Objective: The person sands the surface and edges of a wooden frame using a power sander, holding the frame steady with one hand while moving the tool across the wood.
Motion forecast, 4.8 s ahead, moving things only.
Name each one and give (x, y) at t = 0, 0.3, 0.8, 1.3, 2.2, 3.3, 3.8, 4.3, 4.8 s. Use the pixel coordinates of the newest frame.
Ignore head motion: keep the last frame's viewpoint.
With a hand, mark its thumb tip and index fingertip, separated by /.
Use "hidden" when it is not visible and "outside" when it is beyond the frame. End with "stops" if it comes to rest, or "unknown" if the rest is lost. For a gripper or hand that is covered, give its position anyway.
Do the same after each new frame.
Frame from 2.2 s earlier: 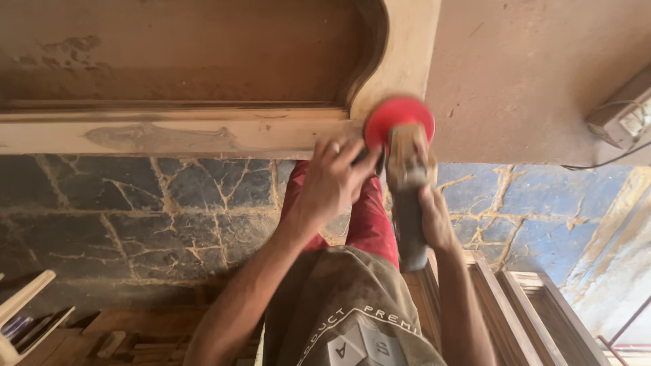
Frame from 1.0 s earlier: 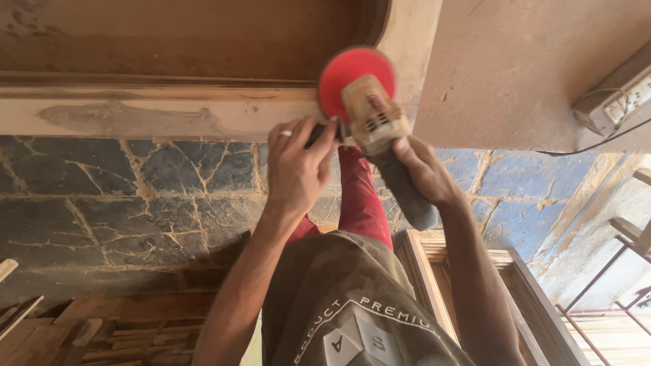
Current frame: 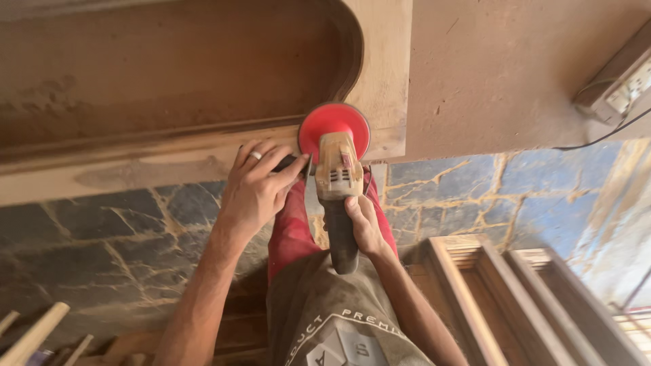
power sander with red disc: (339, 179) (376, 173) (350, 179) (345, 186) (385, 101) (381, 92) (368, 161) (369, 79) (381, 107)
left hand: (289, 177)/(305, 155) (337, 153)/(356, 139) (306, 165)/(331, 143) (296, 180)/(320, 157) (354, 60)/(381, 50) (362, 41)/(389, 39) (370, 112)/(390, 120) (378, 28)/(394, 34) (394, 55)/(410, 70)
right hand: (353, 198)/(329, 199) (386, 199)/(350, 188) (361, 202)/(326, 199) (357, 205)/(339, 189) (383, 128)/(348, 122) (370, 119)/(336, 113) (349, 184)/(322, 156) (352, 99)/(327, 82) (361, 125)/(334, 104)

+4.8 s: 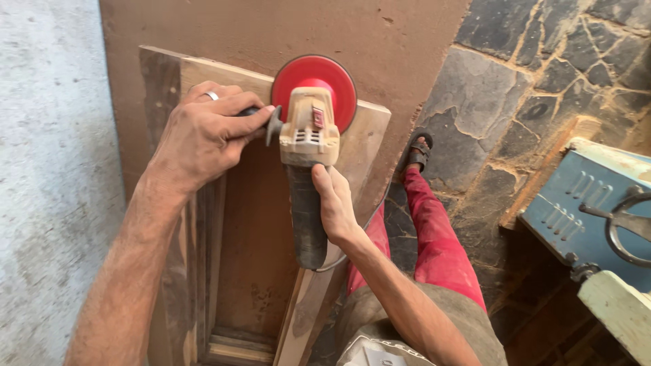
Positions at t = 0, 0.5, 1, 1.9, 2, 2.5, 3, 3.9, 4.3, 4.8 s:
power sander with red disc: (309, 141) (323, 132) (324, 168) (377, 188) (369, 206) (345, 263) (334, 293) (312, 353) outside outside
left hand: (254, 128)/(271, 116) (270, 115)/(287, 106) (278, 162)/(284, 147) (326, 195)/(332, 174) (317, 218)/(322, 198) (304, 286)/(304, 269) (299, 324)/(296, 306) outside outside outside
right hand: (320, 166)/(299, 174) (333, 157)/(313, 169) (336, 188)/(319, 187) (397, 201)/(373, 215) (389, 219)/(369, 231) (363, 271)/(354, 270) (352, 298)/(354, 296) (330, 357)/(337, 349) outside outside

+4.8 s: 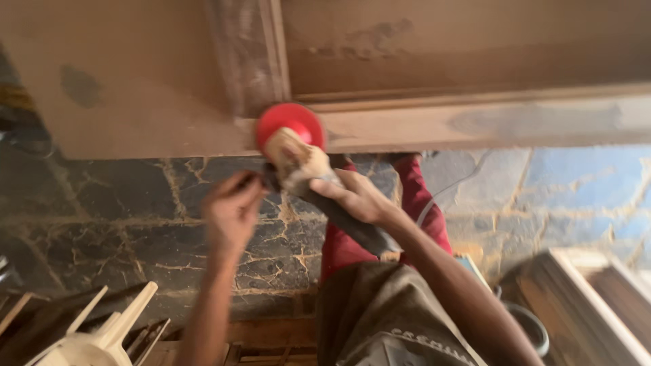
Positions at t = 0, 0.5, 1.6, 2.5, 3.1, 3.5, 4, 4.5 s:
power sander with red disc: (308, 171) (332, 154) (319, 155) (299, 140) (303, 139) (280, 146) (262, 44) (276, 96)
left hand: (261, 184)/(261, 177) (290, 181)/(285, 167) (289, 193)/(275, 176) (274, 181)/(256, 164) (287, 181)/(268, 170) (267, 181)/(251, 174) (240, 91)/(224, 69) (276, 151)/(255, 148)
right hand: (313, 183)/(317, 185) (357, 162)/(351, 169) (340, 161)/(351, 165) (318, 141)/(337, 144) (325, 134)/(341, 139) (296, 142)/(316, 140) (286, 29)/(296, 62) (289, 79)/(321, 81)

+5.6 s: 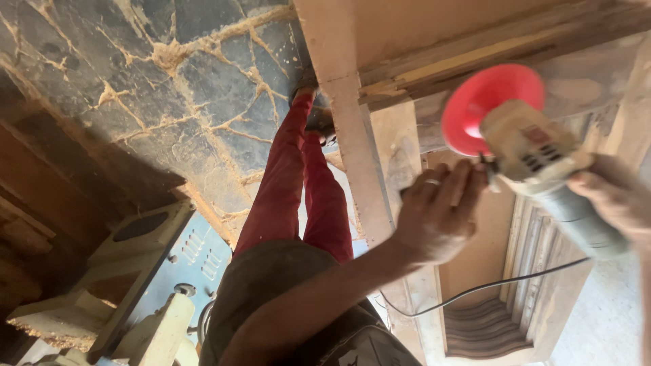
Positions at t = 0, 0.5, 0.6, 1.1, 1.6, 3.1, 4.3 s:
power sander with red disc: (539, 159) (431, 202) (430, 213) (430, 222) (460, 274) (479, 191) (610, 342)
left hand: (471, 189)/(480, 166) (377, 222)/(390, 192) (379, 242)/(390, 206) (376, 249)/(389, 216) (411, 298)/(425, 268) (423, 208)/(428, 186) (405, 216)/(418, 158)
right hand: (576, 176)/(546, 169) (455, 227)/(426, 213) (454, 237)/(426, 222) (450, 244)/(424, 231) (452, 309)/(450, 281) (460, 220)/(500, 190) (560, 340)/(604, 343)

